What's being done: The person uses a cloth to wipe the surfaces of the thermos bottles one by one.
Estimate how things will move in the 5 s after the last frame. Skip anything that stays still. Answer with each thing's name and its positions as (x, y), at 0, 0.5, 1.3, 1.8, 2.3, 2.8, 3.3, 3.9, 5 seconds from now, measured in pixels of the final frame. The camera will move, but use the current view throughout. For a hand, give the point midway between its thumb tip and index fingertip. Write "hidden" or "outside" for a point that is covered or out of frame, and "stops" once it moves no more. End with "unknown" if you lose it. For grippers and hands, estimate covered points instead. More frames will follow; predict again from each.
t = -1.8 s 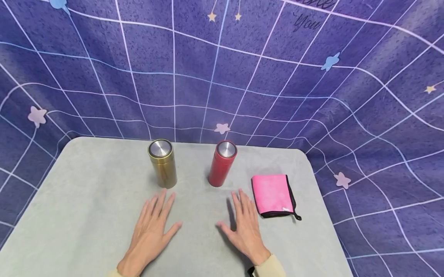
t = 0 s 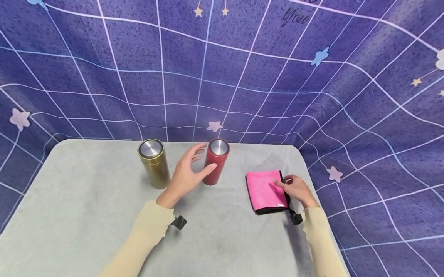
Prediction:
pink cloth with black trim: (267, 192) (266, 192) (266, 193) (256, 186) (242, 170) (236, 167) (236, 166) (236, 169) (233, 174)
left hand: (206, 155) (211, 151) (213, 150) (212, 151) (211, 151) (210, 148) (210, 148) (209, 147) (209, 143)
right hand: (274, 181) (269, 187) (262, 186) (254, 179) (238, 169) (227, 168) (225, 165) (227, 171) (227, 176)

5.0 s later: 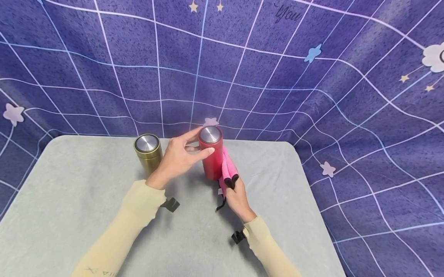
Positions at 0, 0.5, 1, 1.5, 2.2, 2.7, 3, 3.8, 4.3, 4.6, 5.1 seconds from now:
pink cloth with black trim: (228, 169) (230, 166) (232, 160) (228, 168) (224, 176) (226, 177) (224, 183) (221, 195) (220, 199) (220, 196) (222, 184)
right hand: (223, 172) (223, 166) (225, 165) (223, 172) (215, 180) (212, 184) (212, 191) (208, 206) (208, 208) (208, 204) (212, 193)

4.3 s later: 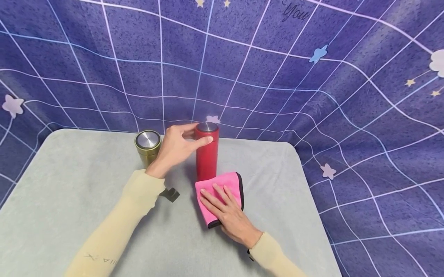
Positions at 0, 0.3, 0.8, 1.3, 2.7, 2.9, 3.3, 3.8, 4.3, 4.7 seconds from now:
red thermos bottle: (207, 158) (208, 157) (210, 158) (210, 162) (213, 165) (215, 165) stops
pink cloth with black trim: (219, 199) (220, 195) (222, 183) (223, 177) (243, 166) (242, 164) (240, 159) (237, 159) (236, 164) (235, 168)
left hand: (202, 131) (203, 133) (206, 137) (206, 140) (208, 147) (210, 149) (210, 152) stops
right hand: (207, 207) (207, 203) (211, 192) (218, 183) (233, 152) unknown

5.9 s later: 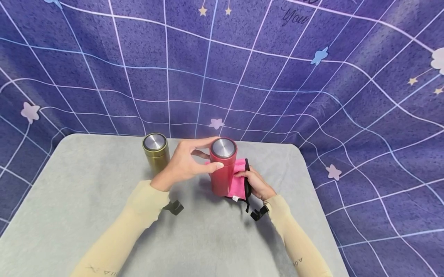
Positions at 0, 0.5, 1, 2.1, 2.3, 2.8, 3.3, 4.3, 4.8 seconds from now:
pink cloth with black trim: (237, 179) (238, 175) (241, 168) (243, 169) (243, 168) (243, 169) (232, 177) (223, 172) (220, 170)
left hand: (215, 152) (219, 155) (220, 155) (220, 143) (220, 142) (217, 139) (217, 140) (215, 138) (215, 137)
right hand: (228, 172) (229, 169) (232, 163) (234, 161) (236, 160) (242, 175) (219, 184) (209, 181) (202, 178)

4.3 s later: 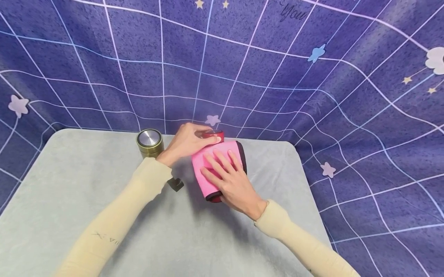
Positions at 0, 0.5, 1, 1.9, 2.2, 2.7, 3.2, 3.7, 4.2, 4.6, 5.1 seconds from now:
pink cloth with black trim: (219, 169) (216, 167) (214, 170) (217, 187) (218, 192) (216, 188) (215, 176) (216, 176) (215, 186) (214, 194) (212, 199)
right hand: (205, 179) (197, 175) (193, 175) (196, 195) (197, 201) (194, 193) (194, 180) (193, 180) (192, 192) (192, 200) (195, 207)

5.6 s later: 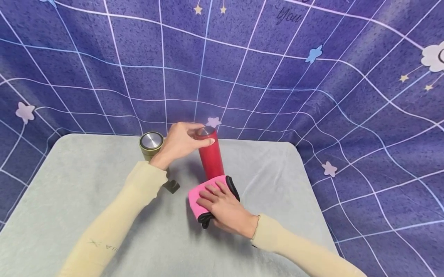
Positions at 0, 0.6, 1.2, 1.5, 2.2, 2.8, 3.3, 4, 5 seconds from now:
pink cloth with black trim: (212, 199) (223, 185) (235, 177) (239, 170) (244, 152) (238, 151) (229, 152) (224, 155) (227, 161)
left hand: (205, 133) (205, 137) (205, 145) (204, 148) (208, 153) (206, 165) (206, 168) (209, 169) (209, 165)
right hand: (199, 207) (217, 180) (229, 167) (236, 161) (239, 143) (234, 143) (228, 149) (223, 156) (225, 169)

